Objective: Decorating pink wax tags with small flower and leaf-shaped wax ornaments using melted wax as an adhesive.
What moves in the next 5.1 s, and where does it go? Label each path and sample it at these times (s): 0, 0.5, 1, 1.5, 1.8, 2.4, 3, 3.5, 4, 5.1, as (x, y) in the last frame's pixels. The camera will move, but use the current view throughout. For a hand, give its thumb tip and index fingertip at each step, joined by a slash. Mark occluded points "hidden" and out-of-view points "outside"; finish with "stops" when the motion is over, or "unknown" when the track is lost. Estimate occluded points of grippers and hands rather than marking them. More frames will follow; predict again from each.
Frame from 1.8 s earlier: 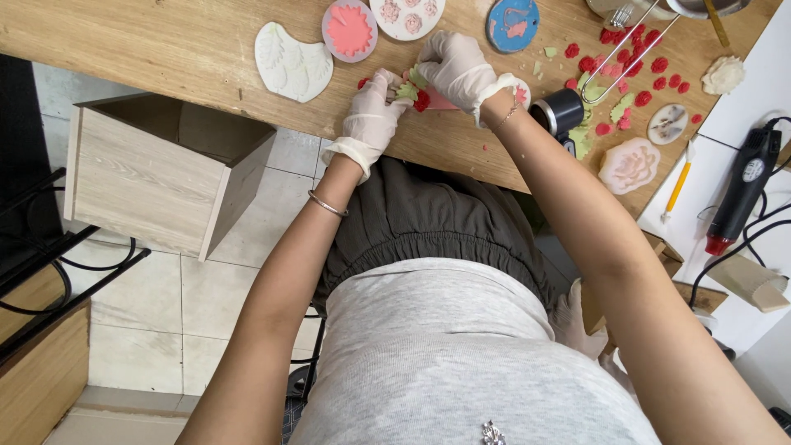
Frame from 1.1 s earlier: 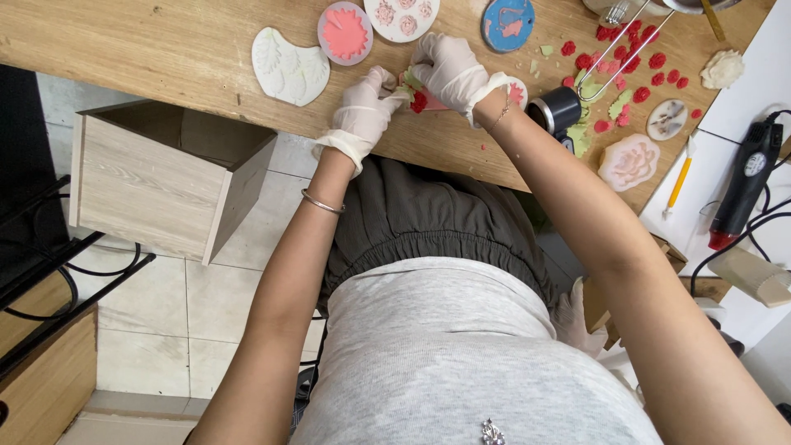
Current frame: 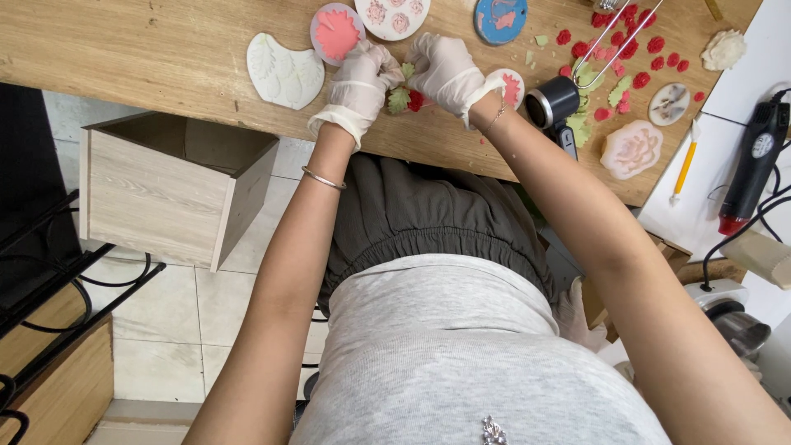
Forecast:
dark handheld fan: (552, 103) (552, 103) (552, 103) (553, 106) (549, 106) (504, 73) (433, 95) stops
right hand: (414, 78)/(412, 60) (415, 79)/(412, 59) (444, 67)/(448, 43) (541, 153)/(582, 131) (543, 143)/(569, 124) (497, 124)/(524, 100) (450, 120)/(465, 102) (444, 121)/(464, 100) stops

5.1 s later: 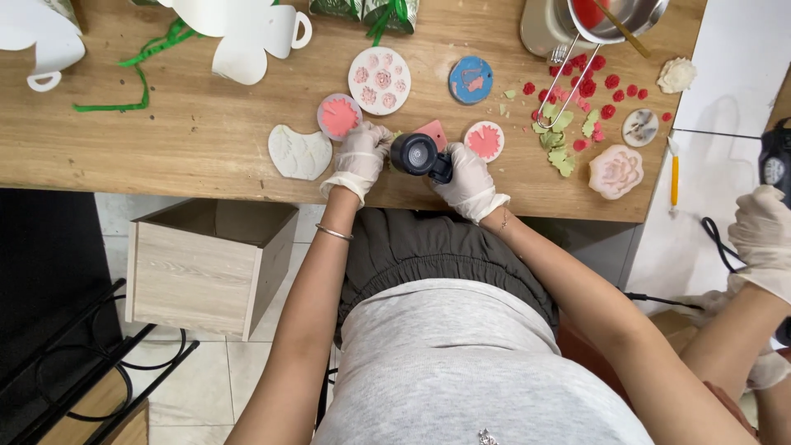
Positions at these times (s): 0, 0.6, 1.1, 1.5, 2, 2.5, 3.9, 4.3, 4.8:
dark handheld fan: (415, 155) (419, 151) (421, 152) (418, 154) (419, 152) (419, 151) (432, 137) (436, 126) (428, 123)
right hand: (430, 174)/(445, 157) (433, 175)/(446, 155) (433, 178)/(446, 158) (431, 180)/(445, 159) (430, 177)/(445, 158) (433, 176)/(446, 156) (440, 172)/(454, 154) (447, 166)/(457, 144) (440, 164)/(448, 140)

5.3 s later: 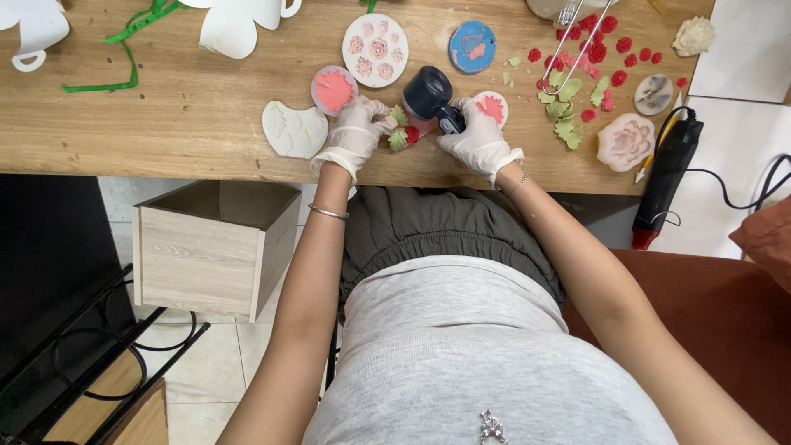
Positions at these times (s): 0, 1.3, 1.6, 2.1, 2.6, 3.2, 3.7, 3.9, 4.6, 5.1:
pink rectangular wax tag: (421, 125) (421, 125) (421, 125) (421, 125) (421, 125) (421, 125) (421, 125) (421, 125) (421, 125) (424, 101)
dark handheld fan: (429, 94) (431, 99) (437, 112) (437, 113) (436, 113) (435, 114) (441, 111) (446, 111) (450, 114) (458, 110)
left hand: (394, 123)/(385, 117) (396, 122)/(386, 120) (397, 122)/(386, 120) (396, 125)/(387, 122) (397, 125)/(385, 123) (397, 126)/(385, 123) (387, 133)/(384, 121) (392, 158)/(366, 105) (413, 162)/(368, 103) (403, 150)/(360, 101)
right hand: (441, 139)/(449, 113) (441, 144)/(453, 114) (445, 156)/(462, 122) (442, 157)/(463, 124) (441, 156)/(463, 124) (441, 157)/(461, 122) (446, 155)/(464, 123) (452, 156)/(468, 125) (461, 155)/(465, 123) (461, 154)/(469, 131)

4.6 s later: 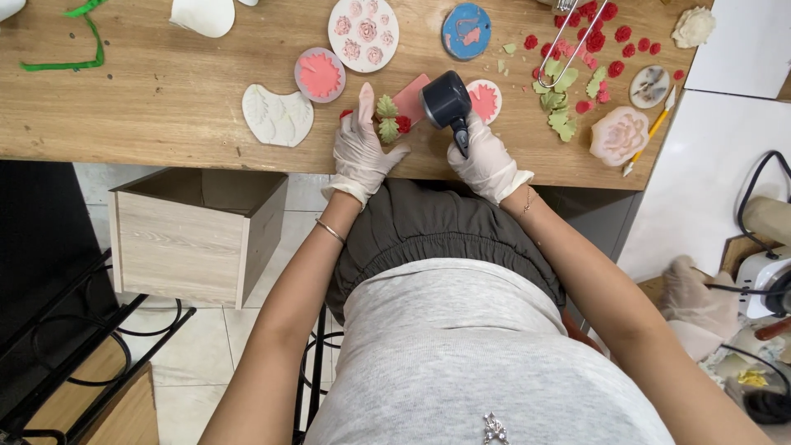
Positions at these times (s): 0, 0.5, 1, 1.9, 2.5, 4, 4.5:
pink rectangular wax tag: (412, 99) (410, 95) (411, 96) (372, 85) (467, 66) (480, 88) (481, 88)
green wax leaf: (386, 106) (382, 103) (394, 88) (372, 26) outside (498, 20) (496, 20)
green wax leaf: (388, 130) (385, 127) (395, 116) (332, 26) (443, 2) (465, 24) (463, 25)
dark handheld fan: (446, 100) (455, 96) (456, 92) (521, 59) (581, 46) (554, 69) (564, 70)
red wax flower: (403, 125) (403, 125) (406, 115) (418, 106) stops
left hand: (407, 149)/(361, 86) (397, 137)/(352, 85) (403, 129)/(358, 76) (312, 47)/(339, 22) (425, 20)/outside (429, 47)/(460, 46) (428, 44)/(475, 36)
right hand: (457, 143)/(461, 110) (457, 142)/(465, 119) (455, 138)/(465, 118) (496, 129)/(510, 94) (542, 124)/(585, 84) (513, 126)/(563, 93) (514, 129)/(564, 99)

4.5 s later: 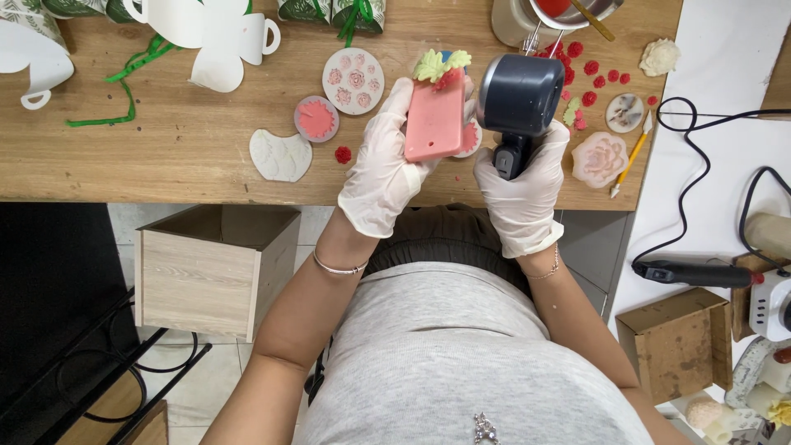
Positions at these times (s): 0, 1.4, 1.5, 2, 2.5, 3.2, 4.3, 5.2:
pink rectangular wax tag: (435, 117) (434, 122) (434, 122) (435, 135) (473, 155) (514, 172) (383, 168) (463, 139)
green wax leaf: (457, 59) (446, 73) (447, 74) (449, 90) (495, 116) (531, 139) (382, 131) (468, 99)
green wax leaf: (430, 66) (412, 69) (413, 69) (415, 85) (466, 106) (507, 128) (355, 132) (440, 99)
dark handheld fan: (520, 96) (504, 103) (504, 104) (510, 129) (562, 160) (585, 170) (537, 143) (537, 143)
red wax flower: (413, 136) (413, 136) (413, 136) (413, 136) (413, 136) (413, 136) (419, 140) (543, 127)
left hand: (398, 83)/(439, 74) (458, 145)/(384, 82) (458, 145)/(385, 82) (455, 158)/(402, 94) (432, 117)/(478, 113) (476, 128)/(514, 132) (311, 159)/(366, 124) (412, 110)/(454, 91)
right hand: (483, 150)/(523, 121) (472, 149)/(497, 125) (473, 152)/(497, 127) (475, 177)/(501, 150) (516, 199)/(541, 178) (557, 209)/(566, 191) (433, 172)/(434, 128) (519, 139)/(546, 120)

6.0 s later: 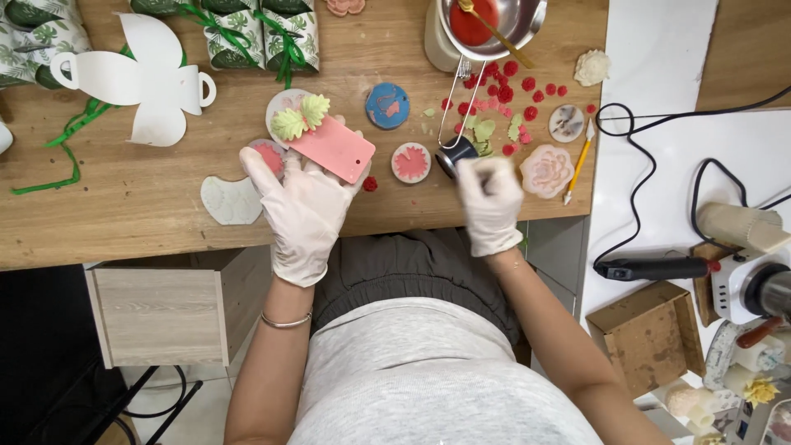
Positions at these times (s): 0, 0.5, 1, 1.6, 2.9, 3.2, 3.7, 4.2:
pink rectangular wax tag: (334, 148) (342, 146) (353, 139) (377, 102) (349, 118) (291, 147) (303, 156) (342, 155)
green wax leaf: (315, 109) (324, 104) (335, 98) (360, 55) (329, 70) (269, 105) (290, 112) (328, 111)
green wax leaf: (289, 124) (298, 120) (309, 111) (332, 71) (302, 86) (242, 119) (259, 123) (302, 126)
red wax flower: (370, 184) (370, 184) (370, 184) (370, 184) (370, 184) (370, 184) (354, 171) (327, 149)
gold spoon: (497, 33) (496, 2) (511, 23) (469, 75) (484, 38) (443, 63) stops
left hand: (243, 154)/(308, 110) (248, 151)/(311, 108) (269, 138)/(325, 102) (290, 106)/(343, 71) (254, 122)/(317, 86) (197, 157)/(257, 112) (216, 159)/(275, 120) (276, 154)/(338, 135)
right hand: (455, 162)/(471, 160) outside (575, 7)/(547, 11) (576, 50)/(531, 58) (545, 33)/(524, 29) (453, 125)/(475, 107) (359, 180)/(361, 155) (305, 168)/(327, 155)

